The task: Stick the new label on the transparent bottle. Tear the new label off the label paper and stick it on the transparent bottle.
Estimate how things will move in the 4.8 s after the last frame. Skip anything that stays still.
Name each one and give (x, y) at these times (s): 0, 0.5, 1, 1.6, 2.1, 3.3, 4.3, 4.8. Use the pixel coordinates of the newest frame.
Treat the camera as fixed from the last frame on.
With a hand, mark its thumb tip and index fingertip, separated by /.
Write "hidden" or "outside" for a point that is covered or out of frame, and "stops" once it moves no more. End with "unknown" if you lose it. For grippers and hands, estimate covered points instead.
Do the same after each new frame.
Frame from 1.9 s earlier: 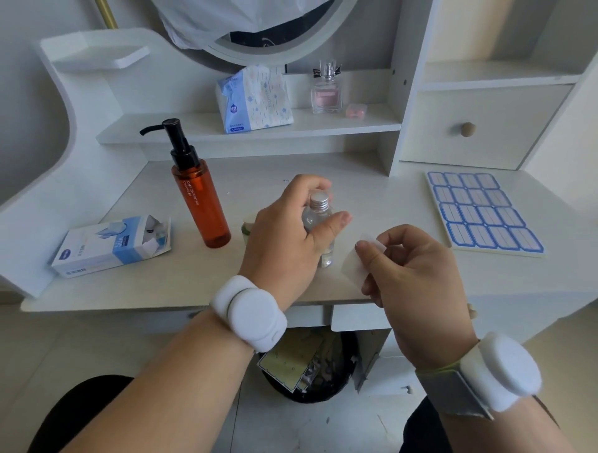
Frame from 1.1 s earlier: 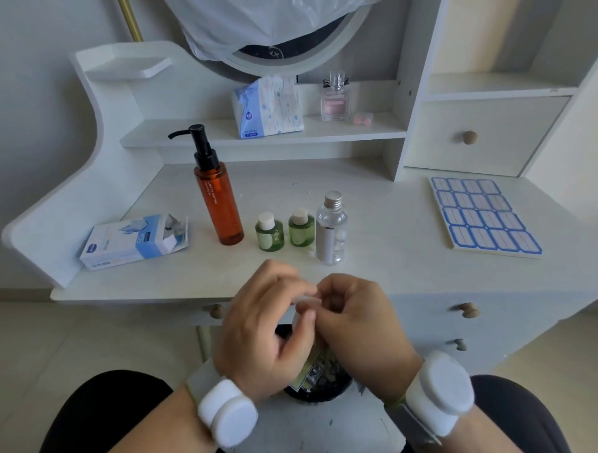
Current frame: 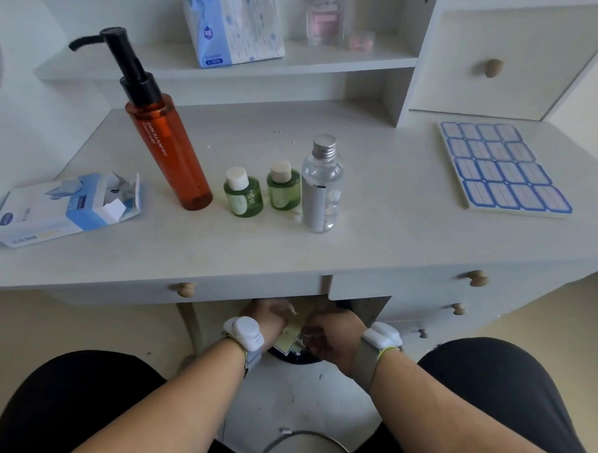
sheet of blue-bordered labels: (501, 166) (501, 166) (501, 166) (501, 166) (497, 163) (517, 172) (545, 137) (451, 130)
left hand: (279, 324)/(291, 315) (296, 331)/(300, 332) (435, 347)/(435, 352) (451, 175)/(456, 143) (482, 183)/(458, 140) (456, 181)/(503, 150) (489, 75)/(511, 128) (446, 140)/(455, 145)
right hand: (311, 326)/(305, 324) (318, 321)/(313, 321) (420, 328)/(407, 342) (504, 204)/(494, 188) (494, 213)/(488, 203) (551, 214)/(547, 221) outside (465, 185)/(464, 174)

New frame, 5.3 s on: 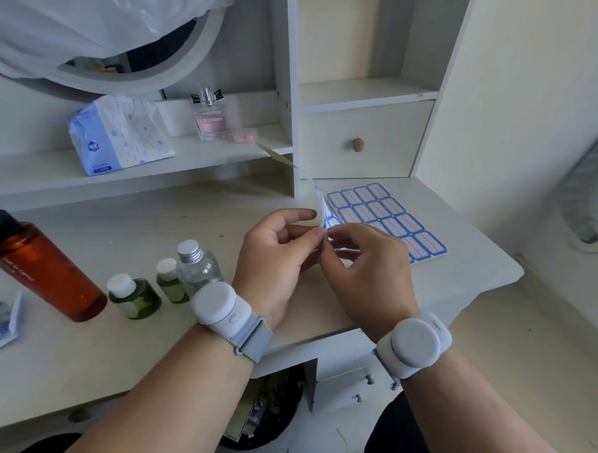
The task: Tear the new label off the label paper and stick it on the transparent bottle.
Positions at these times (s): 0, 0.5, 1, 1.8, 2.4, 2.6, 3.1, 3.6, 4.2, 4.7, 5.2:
sheet of blue-bordered labels: (323, 204) (324, 211) (322, 205) (313, 195) (313, 195) (313, 190) (323, 189) (326, 183) (329, 181) (328, 183) (321, 184)
left hand: (321, 231)/(316, 215) (324, 243)/(323, 227) (326, 242)/(324, 229) (329, 243)/(321, 230) (329, 245)/(322, 231) (330, 245)/(324, 232) (324, 244)/(322, 231) (322, 243)/(317, 231) (322, 242)/(304, 225) (323, 243)/(306, 223) (330, 242)/(320, 225)
right hand: (326, 239)/(324, 237) (331, 246)/(323, 247) (332, 247)/(325, 249) (338, 248)/(330, 254) (338, 248)/(336, 257) (338, 248)/(336, 255) (326, 247)/(331, 254) (331, 249)/(328, 254) (329, 246)/(329, 253) (332, 247)/(333, 257) (337, 245)/(336, 255)

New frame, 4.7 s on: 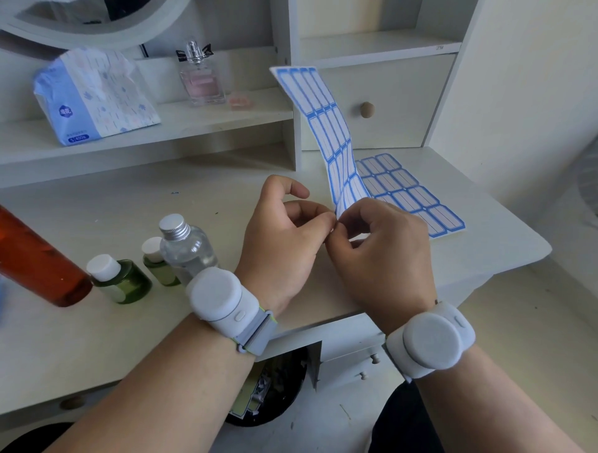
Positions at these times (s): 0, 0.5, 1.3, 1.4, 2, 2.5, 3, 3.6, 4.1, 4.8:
transparent bottle with silver cap: (188, 249) (188, 249) (188, 249) (188, 249) (188, 249) (188, 249) (188, 249) (188, 249) (188, 249) (200, 235)
sheet of blue-bordered labels: (335, 149) (326, 151) (339, 148) (322, 148) (310, 165) (310, 164) (321, 206) stops
blue-bordered label sticker: hidden hidden (338, 209) (338, 209) (339, 213) (340, 208) (330, 216) (309, 224) (282, 215) (224, 234)
left hand: (329, 219)/(310, 197) (336, 218)/(325, 199) (330, 213)/(321, 204) (332, 210)/(319, 200) (312, 216)/(299, 191) (317, 215)/(302, 193) (322, 199)/(317, 235) (290, 228)/(297, 235) (198, 276)/(157, 251) (235, 259)/(176, 195)
right hand: (339, 223)/(340, 234) (344, 221)/(343, 232) (343, 207)/(346, 231) (345, 206)/(346, 231) (345, 218)/(344, 228) (346, 202)/(351, 226) (339, 217)/(343, 225) (325, 217)/(323, 219) (298, 221)/(295, 229) (239, 238)/(230, 243)

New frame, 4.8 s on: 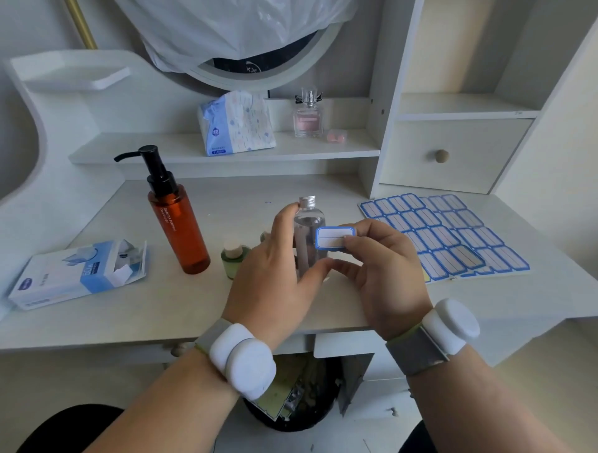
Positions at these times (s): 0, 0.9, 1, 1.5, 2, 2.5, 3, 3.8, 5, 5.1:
blue-bordered label sticker: (335, 237) (328, 245) (328, 244) (330, 244) (330, 244) (329, 245) (328, 245) (319, 245) stops
left hand: (335, 258)/(300, 203) (343, 259)/(309, 200) (344, 259)/(310, 200) (340, 258)/(308, 202) (339, 256)/(309, 202) (337, 258)/(309, 205) (340, 257)/(313, 204) (327, 260)/(315, 206) (313, 230)/(307, 194) (315, 232)/(309, 193)
right hand: (344, 243)/(340, 244) (339, 245)/(330, 247) (341, 245)/(331, 246) (341, 245)/(330, 247) (340, 244)/(330, 246) (339, 245)/(331, 248) (336, 243)/(333, 250) (327, 235)/(330, 236) (306, 266)/(303, 245) (313, 265)/(305, 243)

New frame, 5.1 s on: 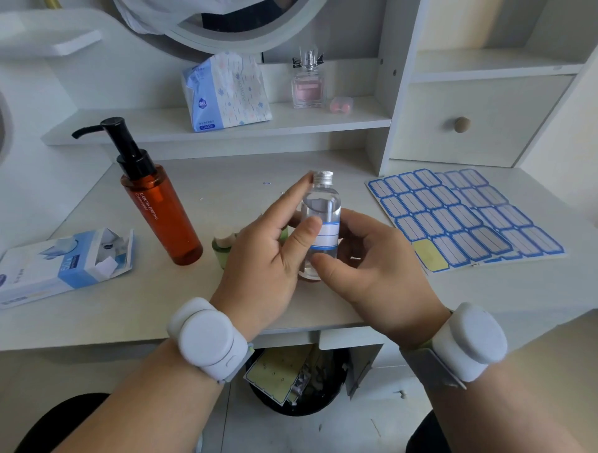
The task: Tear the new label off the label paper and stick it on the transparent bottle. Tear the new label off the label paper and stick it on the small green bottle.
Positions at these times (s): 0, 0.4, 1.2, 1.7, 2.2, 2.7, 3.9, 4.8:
transparent bottle with silver cap: (320, 224) (327, 218) (330, 212) stops
sheet of blue-bordered labels: (435, 217) (435, 217) (435, 217) (435, 217) (452, 197) (464, 194) (445, 224) (459, 251)
left hand: (316, 216)/(309, 170) (326, 228)/(321, 176) (334, 246)/(318, 180) (430, 235)/(408, 200) (443, 235)/(441, 195) (442, 230)/(426, 197) (419, 231)/(417, 194) (407, 228)/(414, 200)
right hand: (315, 254)/(305, 228) (324, 245)/(317, 213) (422, 252)/(430, 219) (428, 253)/(443, 242) (453, 240)/(455, 213) (439, 227)/(435, 214) (449, 210)/(449, 230) (459, 198)/(446, 211)

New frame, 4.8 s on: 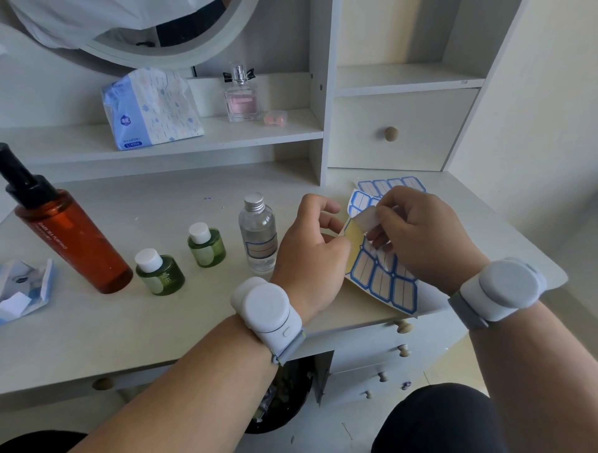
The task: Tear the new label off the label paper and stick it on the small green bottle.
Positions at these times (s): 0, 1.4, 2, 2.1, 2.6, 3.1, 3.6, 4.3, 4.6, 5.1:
blue-bordered label sticker: (367, 219) (367, 213) (237, 241) (220, 248) (202, 232) (185, 253) (193, 252) (176, 271) (178, 272) (166, 267)
small green bottle with white cap: (159, 273) (159, 273) (159, 273) (159, 273) (159, 273) (173, 269) (168, 260) (178, 268) (178, 269) (172, 263)
left hand: (337, 238)/(341, 210) (360, 242)/(349, 218) (226, 248)/(234, 257) (205, 247)/(213, 252) (171, 260)/(162, 246) (179, 286)/(161, 233) (191, 269)/(166, 227) (192, 285)/(179, 228) (190, 287)/(180, 230) (188, 285)/(170, 231)
right hand: (385, 205)/(374, 218) (391, 209)/(380, 215) (267, 241)/(259, 237) (254, 251)/(241, 231) (215, 237)/(202, 247) (203, 248)/(194, 265) (202, 251)/(200, 269) (180, 265)/(190, 283) (184, 266)/(195, 282) (168, 265)/(188, 259)

